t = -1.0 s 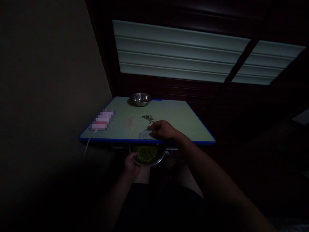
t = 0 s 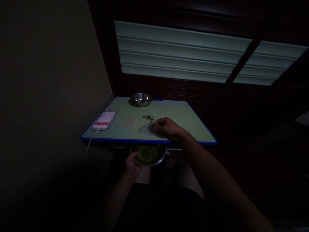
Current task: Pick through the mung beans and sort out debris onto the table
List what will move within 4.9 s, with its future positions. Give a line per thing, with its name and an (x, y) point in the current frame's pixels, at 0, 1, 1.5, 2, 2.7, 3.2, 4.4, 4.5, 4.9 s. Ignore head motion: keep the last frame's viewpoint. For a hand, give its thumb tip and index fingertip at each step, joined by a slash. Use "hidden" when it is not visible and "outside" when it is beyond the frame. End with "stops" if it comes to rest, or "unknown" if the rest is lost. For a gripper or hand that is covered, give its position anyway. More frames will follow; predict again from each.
clear plastic scraper: (147, 130) (159, 118) stops
right hand: (153, 129)/(153, 128) (163, 120)/(161, 119) stops

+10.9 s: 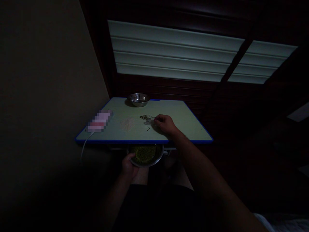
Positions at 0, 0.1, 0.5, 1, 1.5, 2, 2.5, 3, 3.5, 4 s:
clear plastic scraper: (151, 122) (150, 122) (149, 125) (148, 128) (145, 132) (144, 134) (144, 134) (143, 127) (153, 115) (156, 115)
right hand: (155, 121)/(154, 122) (154, 122)/(153, 123) (153, 125)/(154, 125) (153, 130)/(154, 129) (152, 134)/(152, 134) (150, 135)/(152, 136) (150, 136)/(151, 136) (150, 128)/(152, 128) (157, 117)/(157, 117) (159, 117)/(157, 116)

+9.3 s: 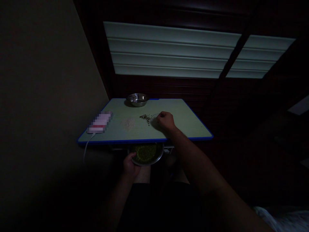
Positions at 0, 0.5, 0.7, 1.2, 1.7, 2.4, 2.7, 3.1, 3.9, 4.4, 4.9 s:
clear plastic scraper: (155, 118) (154, 118) (153, 119) (150, 122) (146, 127) (143, 134) (143, 134) (150, 116) (153, 118) stops
right hand: (158, 119)/(157, 119) (158, 119)/(156, 119) (157, 119)/(156, 120) (155, 122)/(154, 123) (150, 128)/(152, 129) (150, 135)/(150, 135) (149, 135)/(150, 136) (154, 118)/(155, 119) (156, 120)/(157, 120) stops

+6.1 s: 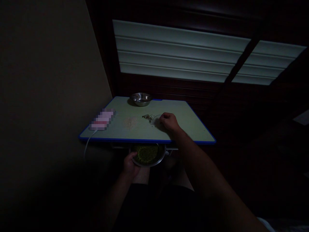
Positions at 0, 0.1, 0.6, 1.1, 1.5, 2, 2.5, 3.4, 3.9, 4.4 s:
clear plastic scraper: (157, 119) (159, 119) (153, 124) (147, 130) (146, 132) (142, 134) (156, 114) (157, 117) stops
right hand: (161, 120)/(160, 121) (161, 120)/(160, 121) (157, 124)/(158, 125) (153, 131)/(155, 132) (152, 134)/(154, 134) (149, 136)/(151, 136) (158, 117)/(160, 116) (159, 118)/(159, 119) stops

